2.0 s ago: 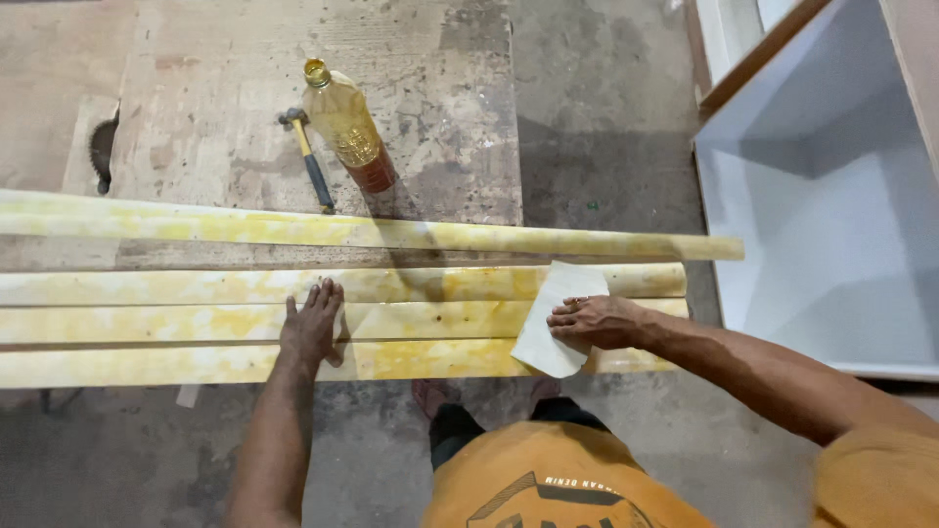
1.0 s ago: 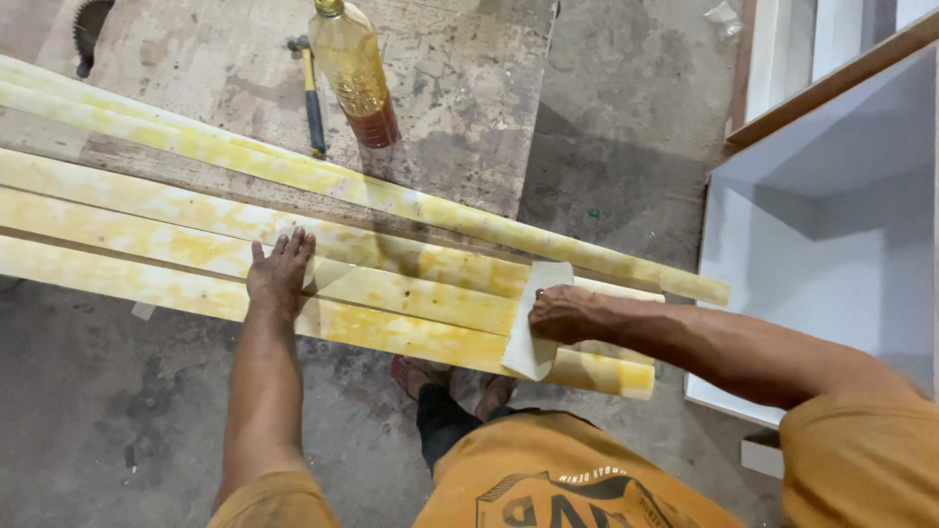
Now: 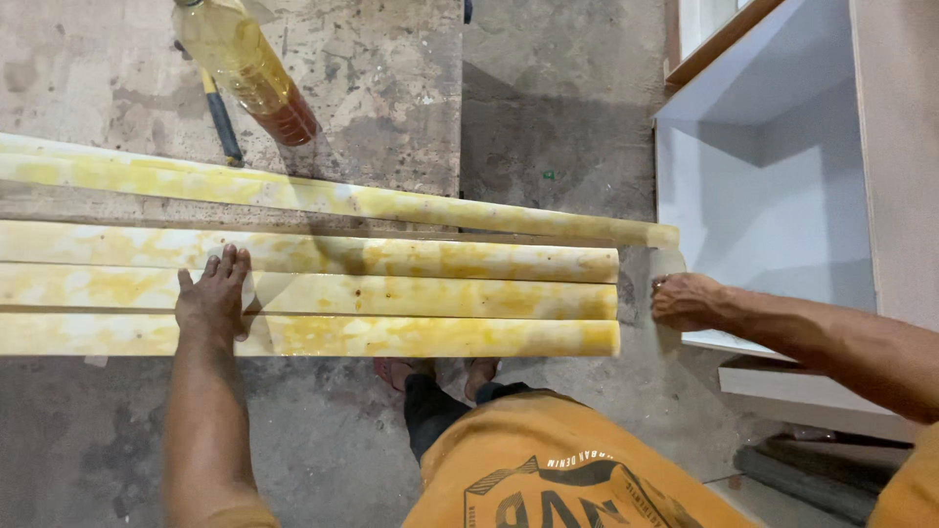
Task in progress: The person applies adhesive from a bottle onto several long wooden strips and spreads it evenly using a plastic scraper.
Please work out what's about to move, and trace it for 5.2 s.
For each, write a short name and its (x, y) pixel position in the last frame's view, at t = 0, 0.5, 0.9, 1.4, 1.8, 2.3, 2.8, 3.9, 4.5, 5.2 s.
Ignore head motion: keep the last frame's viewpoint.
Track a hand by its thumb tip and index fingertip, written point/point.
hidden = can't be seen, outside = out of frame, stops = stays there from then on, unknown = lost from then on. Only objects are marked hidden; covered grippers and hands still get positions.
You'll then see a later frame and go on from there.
white plastic scraper: (668, 286) (548, 300) (534, 290) (543, 295) (431, 280) (586, 257) (691, 269) (573, 282) (591, 256) (641, 285)
right hand: (668, 312)/(675, 319) (600, 305)/(545, 295) (537, 312)/(515, 283) (549, 318)/(519, 298) (445, 286)/(441, 296) (601, 263)/(605, 273) (700, 267)/(696, 280) (575, 304)/(552, 289) (604, 263)/(588, 271) (708, 276)/(648, 274)

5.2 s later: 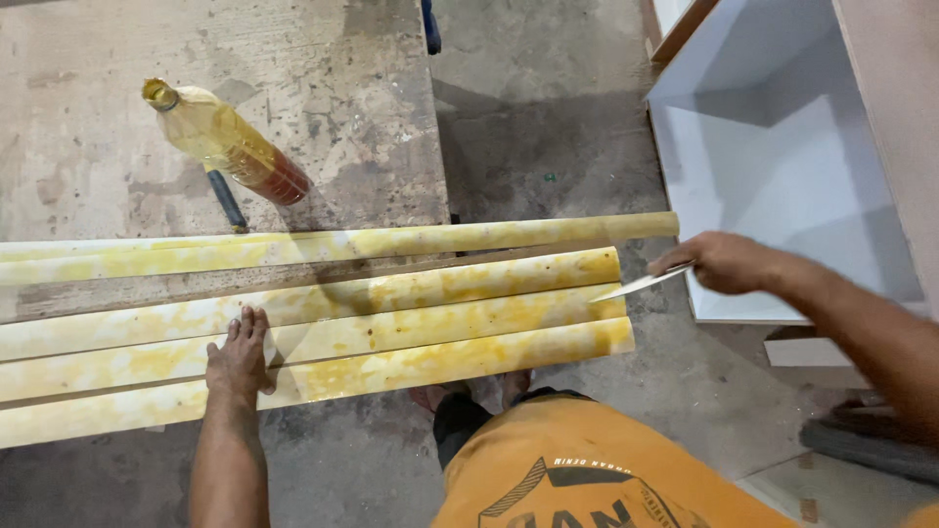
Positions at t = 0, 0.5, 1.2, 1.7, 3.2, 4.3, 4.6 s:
white plastic scraper: (643, 283) (581, 319) (702, 340) (471, 371) (279, 373) (249, 331) (173, 366)
left hand: (269, 387)/(258, 309) (270, 394)/(261, 312) (273, 393)/(260, 309) (272, 393)/(263, 312) (106, 407)/(106, 373) (137, 392)/(119, 332) (140, 390)/(122, 331)
right hand: (709, 264)/(648, 270) (592, 345)/(566, 332) (701, 344)/(707, 352) (513, 403)/(477, 370) (273, 411)/(285, 362) (239, 353)/(242, 347) (151, 388)/(183, 349)

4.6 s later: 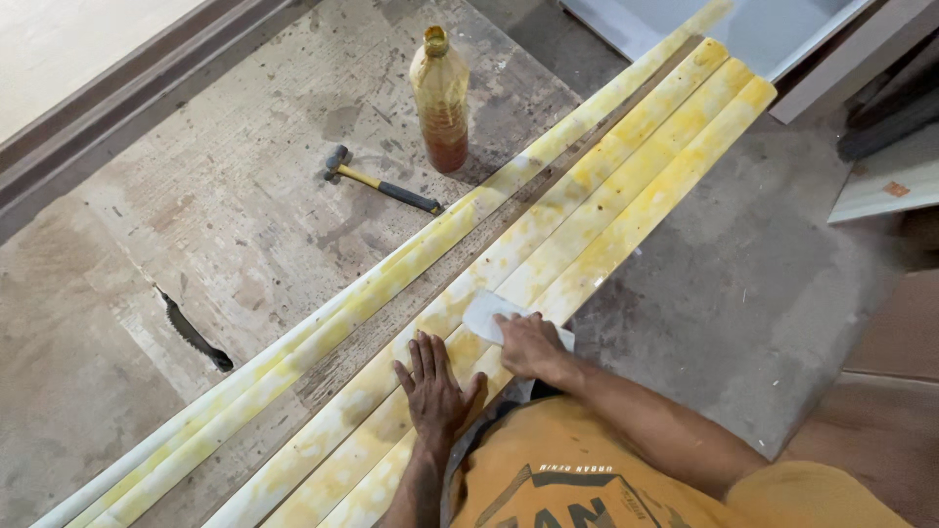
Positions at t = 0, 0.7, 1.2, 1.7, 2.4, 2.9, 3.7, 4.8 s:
white plastic scraper: (506, 323) (625, 255) (723, 178) (651, 157) (650, 232) (698, 284) (663, 341) (600, 380)
plastic bottle of amber adhesive: (442, 101) (442, 101) (442, 101) (442, 101) (442, 101) (416, 146) (401, 355) (383, 427)
left hand: (482, 373)/(435, 337) (481, 378)/(436, 340) (510, 376)/(461, 335) (502, 378)/(454, 339) (486, 184)/(401, 163) (458, 146)/(396, 125) (449, 366)/(432, 334) (431, 428)/(405, 386)
right hand: (512, 343)/(494, 313) (647, 295)/(629, 254) (731, 214)/(719, 176) (653, 178)/(646, 164) (651, 251)/(648, 226) (707, 303)/(714, 279) (669, 363)/(679, 338) (602, 400)/(604, 379)

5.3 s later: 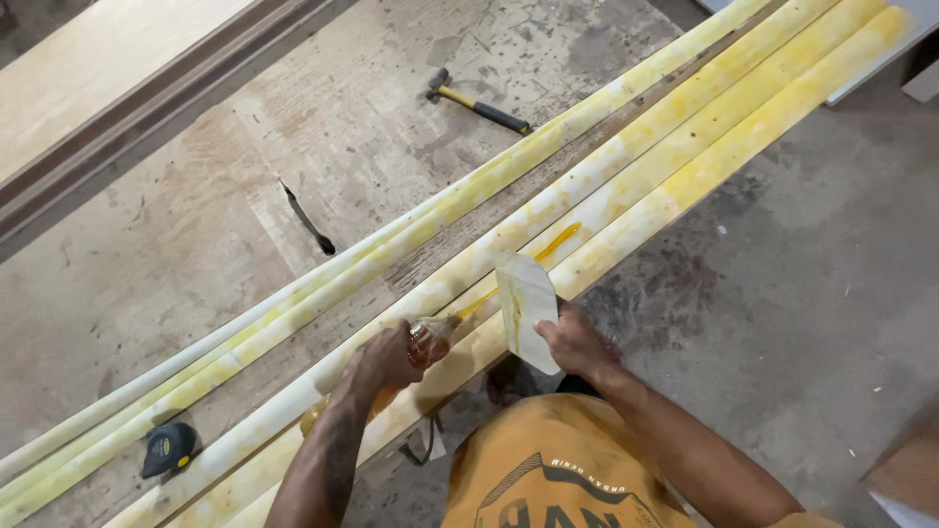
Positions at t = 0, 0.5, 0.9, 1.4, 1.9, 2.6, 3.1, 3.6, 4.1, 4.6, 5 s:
white plastic scraper: (528, 311) (474, 321) (563, 286) (607, 223) (616, 210) (617, 208) (612, 217) (607, 195) (558, 225) stops
plastic bottle of amber adhesive: (389, 367) (376, 359) (307, 269) (308, 258) (333, 273) stops
left hand: (422, 375)/(408, 338) (396, 380)/(370, 323) (339, 270)/(270, 257) (337, 250)/(270, 249) (362, 266)/(288, 260) (380, 286)/(322, 283) (469, 338)/(421, 305) stops
right hand: (530, 320)/(535, 301) (500, 358)/(482, 324) (576, 309)/(544, 287) (629, 249)/(617, 224) (636, 231)/(626, 212) (634, 233)/(634, 218) (626, 242)/(624, 225) (604, 221)/(607, 202) (553, 252)/(564, 231) stops

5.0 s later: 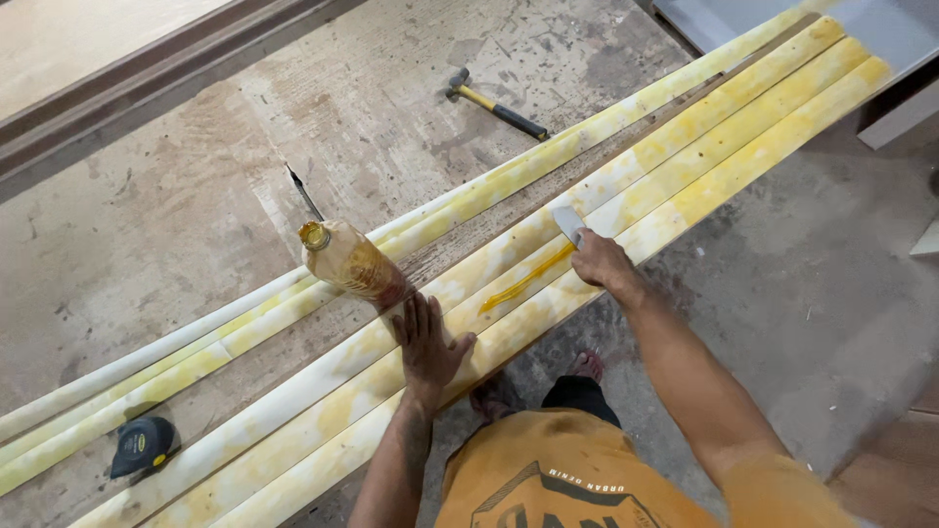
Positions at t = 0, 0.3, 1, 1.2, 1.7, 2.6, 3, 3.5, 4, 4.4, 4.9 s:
white plastic scraper: (572, 229) (546, 245) (487, 288) (476, 274) (504, 285) (521, 306) (530, 291) (506, 298) (596, 218) (654, 173) (710, 159)
left hand: (474, 335)/(433, 298) (460, 331)/(432, 300) (480, 371)/(434, 303) (481, 373)/(435, 305) (483, 368)/(434, 304) (487, 360)/(435, 301) (484, 367)/(437, 303) stops
right hand: (572, 254)/(580, 232) (545, 273)/(548, 254) (478, 295)/(466, 282) (514, 291)/(486, 271) (505, 304)/(482, 293) (530, 313)/(506, 320) (548, 297)/(526, 314) (521, 298)/(528, 300) (609, 225)/(619, 220) (671, 182)/(679, 177) (747, 151)/(696, 169)

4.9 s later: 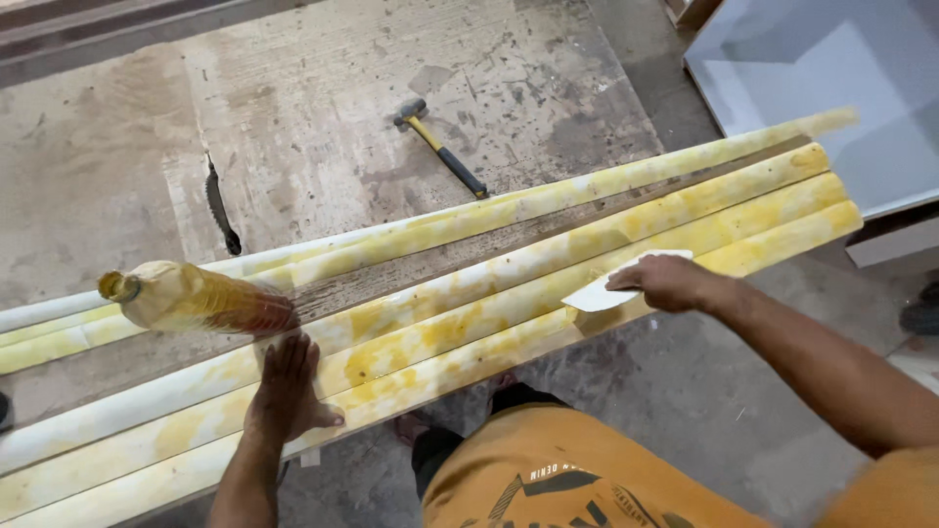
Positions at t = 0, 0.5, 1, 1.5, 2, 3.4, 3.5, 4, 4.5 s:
white plastic scraper: (622, 282) (658, 289) (603, 352) (545, 378) (513, 395) (434, 400) (429, 427) (417, 409) (404, 416)
left hand: (340, 427)/(311, 347) (344, 425)/(314, 345) (346, 423)/(315, 343) (345, 427)/(312, 345) (347, 425)/(313, 345) (344, 425)/(313, 344) (344, 422)/(311, 343) (330, 388)/(313, 345) (329, 385)/(312, 344)
right hand: (658, 286)/(608, 286) (668, 309)/(639, 277) (621, 365)/(587, 358) (566, 403)/(527, 384) (520, 406)/(499, 409) (435, 416)/(430, 421) (426, 446)/(429, 452) (415, 428)/(397, 409) (451, 445)/(418, 419)

